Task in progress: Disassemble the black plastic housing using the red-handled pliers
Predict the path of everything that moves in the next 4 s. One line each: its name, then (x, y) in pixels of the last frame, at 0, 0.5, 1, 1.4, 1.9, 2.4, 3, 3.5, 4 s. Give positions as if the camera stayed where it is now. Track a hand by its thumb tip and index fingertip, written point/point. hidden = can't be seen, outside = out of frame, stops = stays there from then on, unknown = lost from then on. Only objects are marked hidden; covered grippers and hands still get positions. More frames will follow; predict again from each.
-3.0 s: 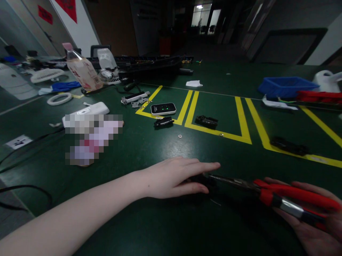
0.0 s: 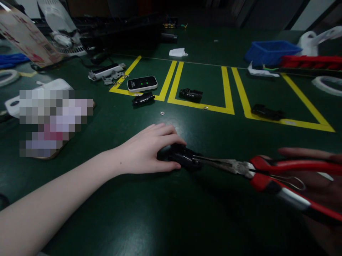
red-handled needle-nose pliers: hidden (263, 145) (251, 147) (256, 162) (255, 164) (254, 166) (251, 158) (265, 150) (257, 163)
black plastic housing: (181, 156) (180, 149) (152, 116) (157, 108) hidden hidden (151, 110) stops
black plastic housing: (191, 95) (191, 95) (191, 95) (191, 95) (193, 96) (193, 118) (186, 154) (192, 164) (187, 166)
left hand: (179, 164)/(186, 146) (178, 157)/(182, 140) (158, 119)/(152, 109) (172, 106)/(170, 91) (192, 99)/(191, 91) (195, 125)/(190, 114) (185, 166)/(181, 147) (188, 176)/(193, 156) (192, 178)/(188, 160)

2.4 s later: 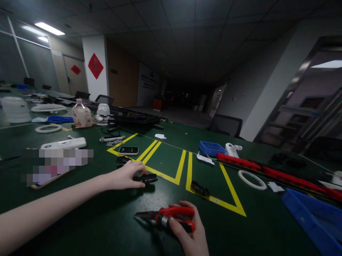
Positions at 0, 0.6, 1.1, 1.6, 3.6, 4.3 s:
red-handled needle-nose pliers: (160, 216) (166, 214) (178, 211) (178, 227) (177, 205) (160, 196)
black plastic housing: (146, 178) (129, 204) (130, 214) (126, 215) (127, 204) (126, 199)
left hand: (145, 183)/(146, 175) (124, 213)/(130, 198) (123, 223)/(134, 207) (124, 224)/(129, 211) (124, 213)/(130, 200) (125, 207)/(134, 198)
right hand: (173, 211)/(180, 203) (176, 208)/(191, 196) (186, 203)/(194, 198) (186, 222)/(192, 211) (178, 216)/(175, 197) (160, 196)/(154, 190)

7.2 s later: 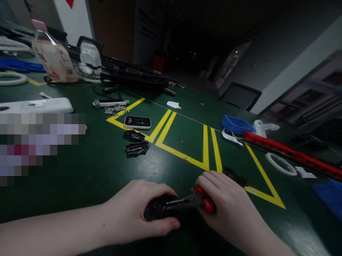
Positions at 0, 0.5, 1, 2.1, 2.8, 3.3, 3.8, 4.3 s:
red-handled needle-nose pliers: (201, 199) (196, 204) (194, 207) (198, 203) (196, 206) stops
black plastic housing: (162, 208) (162, 209) (160, 215) (160, 210) (160, 212) (160, 212) stops
left hand: (178, 227)/(178, 207) (178, 229)/(179, 206) (178, 242)/(181, 213) (174, 228)/(176, 204) (173, 233)/(176, 206) (174, 234)/(177, 206) (173, 235)/(177, 207) (176, 237)/(176, 211)
right hand: (202, 194)/(198, 193) (199, 200)/(197, 201) (194, 201)/(193, 203) (197, 194)/(195, 197) (197, 199)/(195, 200) (197, 198)/(194, 200) (197, 199)/(195, 202) (194, 200)/(192, 202)

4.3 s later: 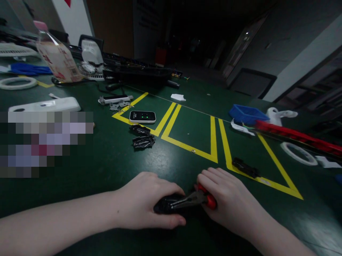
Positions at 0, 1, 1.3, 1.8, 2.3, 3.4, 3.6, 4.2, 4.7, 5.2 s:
red-handled needle-nose pliers: (204, 197) (203, 192) (204, 192) (209, 194) (209, 191) (201, 193) (199, 195) (200, 195) (196, 194) (196, 191)
black plastic housing: (170, 205) (169, 207) (171, 207) (165, 202) (166, 197) (168, 198) (169, 199) (167, 197) (163, 202) (162, 203)
left hand: (187, 226)/(186, 202) (180, 239)/(182, 198) (175, 236)/(183, 196) (164, 221)/(167, 192) (172, 213)/(175, 194) (174, 219)/(176, 195) (178, 223)/(173, 198) (178, 212)/(157, 196) (174, 220)/(154, 199) (173, 220)/(153, 198)
right hand: (204, 192)/(201, 193) (205, 187)/(201, 187) (204, 186)/(202, 187) (206, 184)/(197, 160) (205, 186)/(203, 184) (203, 192)/(197, 189) (201, 192)/(195, 190) (200, 193)/(198, 194) (195, 189)/(193, 188) (193, 181)/(191, 183)

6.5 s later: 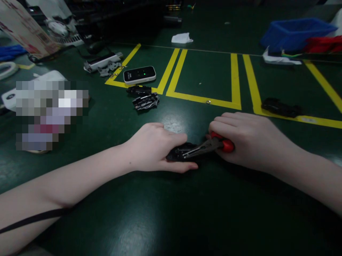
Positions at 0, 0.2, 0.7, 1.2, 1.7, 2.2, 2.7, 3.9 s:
red-handled needle-nose pliers: (219, 142) (220, 142) (225, 142) (231, 134) (233, 132) (237, 132) (238, 132) (239, 129)
black plastic housing: (182, 153) (183, 152) (189, 148) (193, 139) (195, 147) (199, 140) (191, 134) (187, 136)
left hand: (197, 168)/(173, 152) (196, 165)/(174, 151) (197, 167)/(198, 140) (200, 157)/(199, 118) (206, 181)/(211, 117) (194, 151)/(201, 121) (182, 124)/(190, 109) (192, 160)/(192, 116)
right hand: (217, 140)/(219, 143) (217, 141)/(221, 143) (219, 140)/(225, 143) (226, 133)/(230, 135) (227, 127)/(231, 131) (229, 125)/(234, 131) (232, 124)/(235, 130) (236, 123)/(236, 128)

